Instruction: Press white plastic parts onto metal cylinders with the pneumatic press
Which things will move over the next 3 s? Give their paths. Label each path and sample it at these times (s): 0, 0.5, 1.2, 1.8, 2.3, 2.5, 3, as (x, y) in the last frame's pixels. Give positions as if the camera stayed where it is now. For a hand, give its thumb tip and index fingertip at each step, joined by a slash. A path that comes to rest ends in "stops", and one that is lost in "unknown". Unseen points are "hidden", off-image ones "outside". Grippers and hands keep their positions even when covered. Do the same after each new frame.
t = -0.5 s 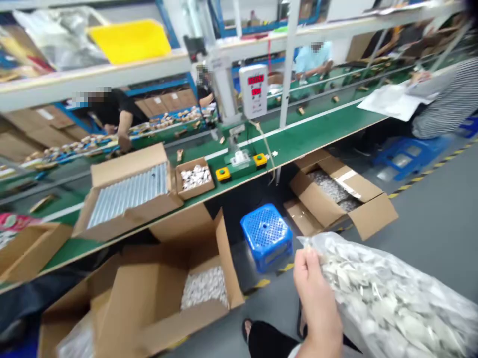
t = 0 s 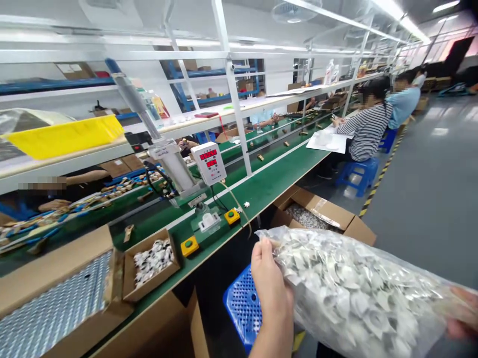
clear bag of white plastic parts: (358, 293) (291, 163) (268, 152) (268, 165) (274, 177) (275, 174) (274, 168)
left hand: (269, 238)/(277, 247) (254, 135)/(258, 142) (238, 133)/(240, 138) (251, 175)/(244, 182) (262, 201)/(258, 204) (267, 197)/(265, 200) (278, 201)/(278, 204)

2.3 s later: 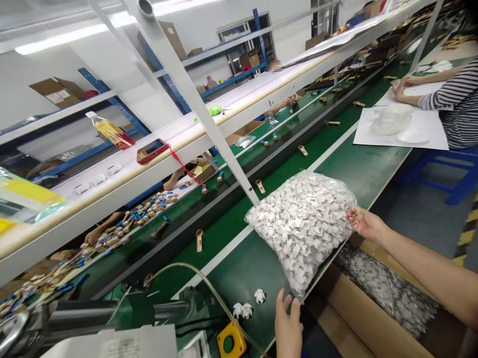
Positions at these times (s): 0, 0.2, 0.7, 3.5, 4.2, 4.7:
left hand: (289, 299)/(282, 290) (299, 285)/(295, 282) (325, 308)/(325, 311) unknown
right hand: (353, 200)/(348, 199) (354, 202)/(348, 205) (297, 228)/(293, 216) (276, 224)/(271, 217) (276, 222)/(272, 215) (278, 272)/(280, 271)

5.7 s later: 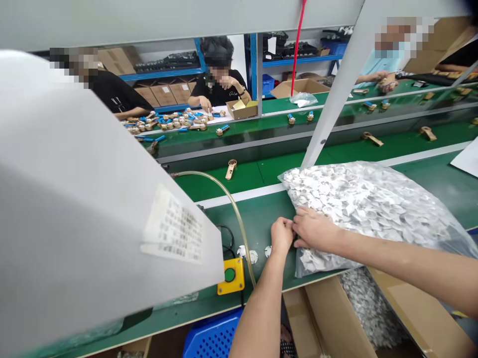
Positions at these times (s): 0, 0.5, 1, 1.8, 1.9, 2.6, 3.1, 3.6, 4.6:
right hand: (294, 239)/(297, 232) (290, 242)/(299, 245) (292, 242)/(299, 244) (307, 258)/(311, 261) (310, 262)/(315, 264) (303, 228)/(305, 231) (297, 218)/(299, 223) (302, 204)/(301, 208) (295, 205)/(293, 209)

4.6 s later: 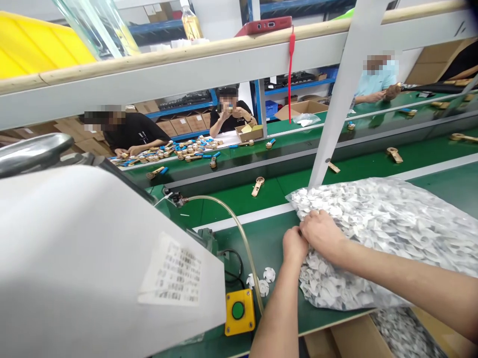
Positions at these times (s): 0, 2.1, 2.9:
left hand: (308, 230)/(306, 232) (364, 316)/(374, 320) (332, 301)/(338, 290)
right hand: (307, 227)/(305, 232) (442, 238)/(456, 228) (343, 318)/(342, 306)

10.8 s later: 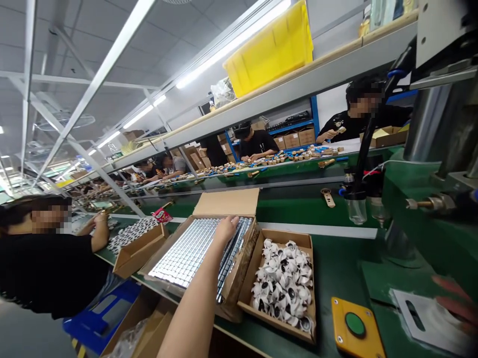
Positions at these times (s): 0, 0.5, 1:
stack of metal cylinders: hidden (231, 225) (380, 345)
left hand: (239, 219)/(236, 217) (234, 215)/(231, 214) (359, 301)/(353, 291)

